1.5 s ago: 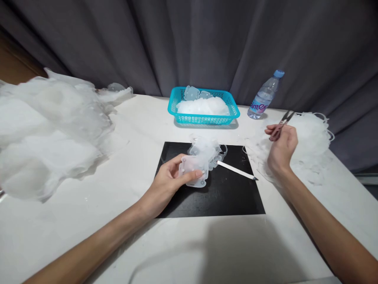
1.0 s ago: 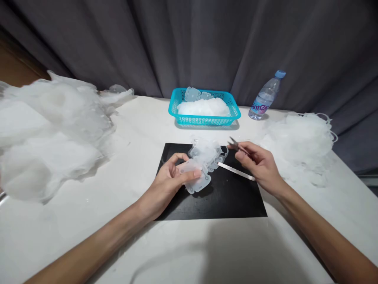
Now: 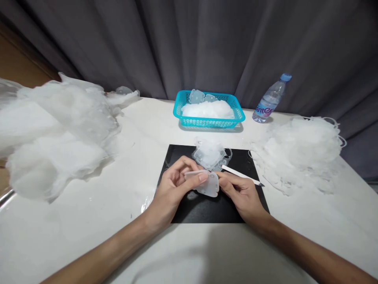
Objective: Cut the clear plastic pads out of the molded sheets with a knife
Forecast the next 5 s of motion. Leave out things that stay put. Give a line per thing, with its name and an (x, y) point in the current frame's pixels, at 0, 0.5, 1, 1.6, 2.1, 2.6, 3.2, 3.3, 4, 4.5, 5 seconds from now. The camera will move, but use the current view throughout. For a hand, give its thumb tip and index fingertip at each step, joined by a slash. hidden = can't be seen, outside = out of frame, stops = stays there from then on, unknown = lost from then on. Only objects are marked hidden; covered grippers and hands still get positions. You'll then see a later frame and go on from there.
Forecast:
pink thread snips: (219, 174) (215, 172) (215, 175) (216, 177) (217, 179) (217, 179) (249, 145) (247, 147) (219, 172) (219, 178) (220, 179)
clear plastic pad: (204, 183) (208, 183) (209, 185) (211, 187) (212, 189) (213, 188) (211, 189) (211, 188) (209, 184) (213, 187) (214, 188)
left hand: (208, 173)/(197, 176) (209, 176)/(197, 180) (207, 178)/(203, 176) (205, 179)/(203, 177) (205, 179)/(203, 178) (207, 179)/(204, 179) (211, 179)/(207, 178) (211, 178)/(207, 177) (208, 177)/(203, 175) (208, 182)/(204, 179) (208, 181)/(205, 180)
right hand: (219, 179)/(208, 181) (218, 180)/(208, 170) (219, 183)/(211, 170) (220, 186)/(211, 170) (221, 187)/(212, 170) (221, 184)/(210, 173) (246, 146)/(244, 160) (245, 147)/(243, 162) (222, 176)/(213, 177) (225, 182)/(212, 174) (226, 184)/(214, 170)

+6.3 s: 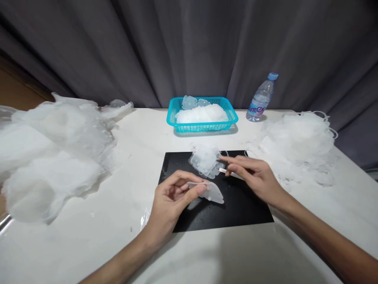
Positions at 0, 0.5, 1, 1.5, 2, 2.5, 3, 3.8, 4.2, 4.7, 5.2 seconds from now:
pink thread snips: (226, 162) (244, 146) (242, 150) stops
flat white knife: (232, 174) (232, 174) (232, 174) (236, 176) (241, 179) (229, 153) (226, 154) (223, 155) (223, 151) (237, 147) (248, 186)
clear plastic pad: (209, 192) (201, 190) (203, 188) (205, 193) (202, 190) (181, 155) (185, 103) (190, 103) stops
small clear molded sheet: (206, 160) (206, 160) (206, 160) (206, 160) (206, 160) (206, 160) (206, 160) (200, 168) (197, 172) (206, 167) (208, 168)
left hand: (205, 185)/(201, 184) (205, 179)/(206, 179) (199, 175)/(200, 179) (208, 187)/(204, 182) (206, 180)/(204, 177) (189, 142)/(186, 146) (191, 98)/(185, 98) (194, 171)/(183, 161) (194, 180)/(193, 181) (193, 190)/(202, 180) (200, 225)/(211, 192)
right hand: (230, 166)/(220, 157) (242, 148)/(239, 144) (238, 151)/(241, 148) (217, 179)/(210, 171) (233, 177)/(240, 179) (233, 157)/(229, 158) (226, 159)/(225, 159) (220, 160)/(224, 165) (219, 159)/(221, 157) (237, 149)/(235, 148) (220, 182)/(219, 189)

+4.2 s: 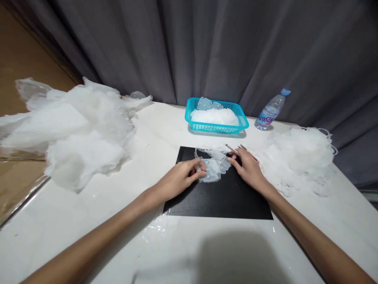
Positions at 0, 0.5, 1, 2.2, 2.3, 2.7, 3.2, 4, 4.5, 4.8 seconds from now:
flat white knife: (233, 151) (247, 148) (257, 180) (249, 186) (249, 187) (256, 184) (249, 189) (248, 195) (243, 199) (249, 195)
small clear molded sheet: (211, 164) (220, 161) stops
left hand: (207, 171)/(205, 172) (207, 179)/(214, 173) (210, 210)/(221, 184) (216, 207)/(223, 186) stops
right hand: (229, 157)/(230, 156) (246, 150)/(244, 149) (232, 175)/(229, 181) (226, 185)/(222, 186) (227, 185)/(222, 186) (234, 183)/(229, 185) (228, 187)/(222, 188) (225, 186)/(222, 186) (222, 186)/(220, 186) (226, 185)/(224, 186)

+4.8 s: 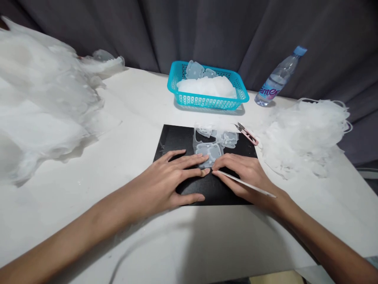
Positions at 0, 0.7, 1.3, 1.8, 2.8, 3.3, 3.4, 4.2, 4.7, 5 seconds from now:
flat white knife: (245, 184) (240, 190) (232, 192) (240, 187) (254, 196) (242, 175) (249, 174) (243, 191) (247, 185) (243, 185)
small clear molded sheet: (213, 146) (213, 145) (212, 141) (214, 142) (207, 144) (204, 148) (206, 148) (203, 154) (201, 149) (200, 151)
left hand: (205, 199)/(211, 172) (204, 198)/(211, 174) (205, 161)/(197, 171) (205, 167)/(200, 173) (201, 150)/(205, 155) (204, 158)/(205, 152) (203, 159)/(203, 154) (215, 169)/(207, 168) (210, 161)/(201, 163) (210, 165)/(203, 164)
right hand: (217, 172)/(214, 173) (216, 173)/(212, 173) (212, 170)/(205, 161) (217, 163)/(210, 161) (217, 175)/(203, 163) (218, 157)/(216, 166) (217, 160)/(217, 168) (219, 169)/(221, 174) (215, 171)/(213, 169) (217, 168)/(220, 173)

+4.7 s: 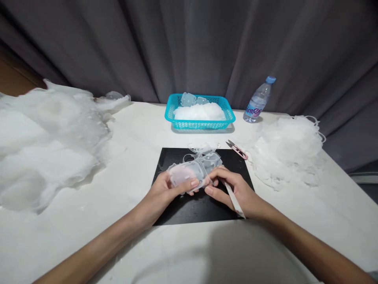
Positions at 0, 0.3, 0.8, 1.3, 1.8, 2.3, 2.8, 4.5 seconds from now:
flat white knife: (234, 200) (231, 201) (230, 193) (236, 196) (237, 199) (233, 200) (221, 189) (320, 132)
small clear molded sheet: (194, 170) (193, 172) (195, 172) (196, 174) (197, 174) (197, 176) (201, 172) (302, 129)
left hand: (201, 181)/(195, 182) (202, 184)/(197, 183) (202, 185)/(201, 180) (202, 188)/(202, 181) (202, 189)/(203, 181) (202, 186)/(201, 185) (198, 185)/(201, 186) (177, 171)/(178, 168)
right hand: (207, 189)/(205, 187) (208, 186)/(211, 190) (212, 183)/(214, 186) (208, 188)/(209, 190) (210, 188)/(210, 191) (209, 189)/(212, 192) (206, 181)/(212, 154) (313, 123)/(311, 125)

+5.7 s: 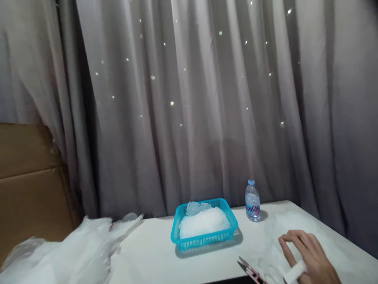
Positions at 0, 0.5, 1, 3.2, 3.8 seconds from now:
flat white knife: (294, 272) (295, 269) (289, 282) outside outside
right hand: (284, 245)/(280, 242) (285, 244)/(278, 242) (282, 256)/(278, 255) outside outside

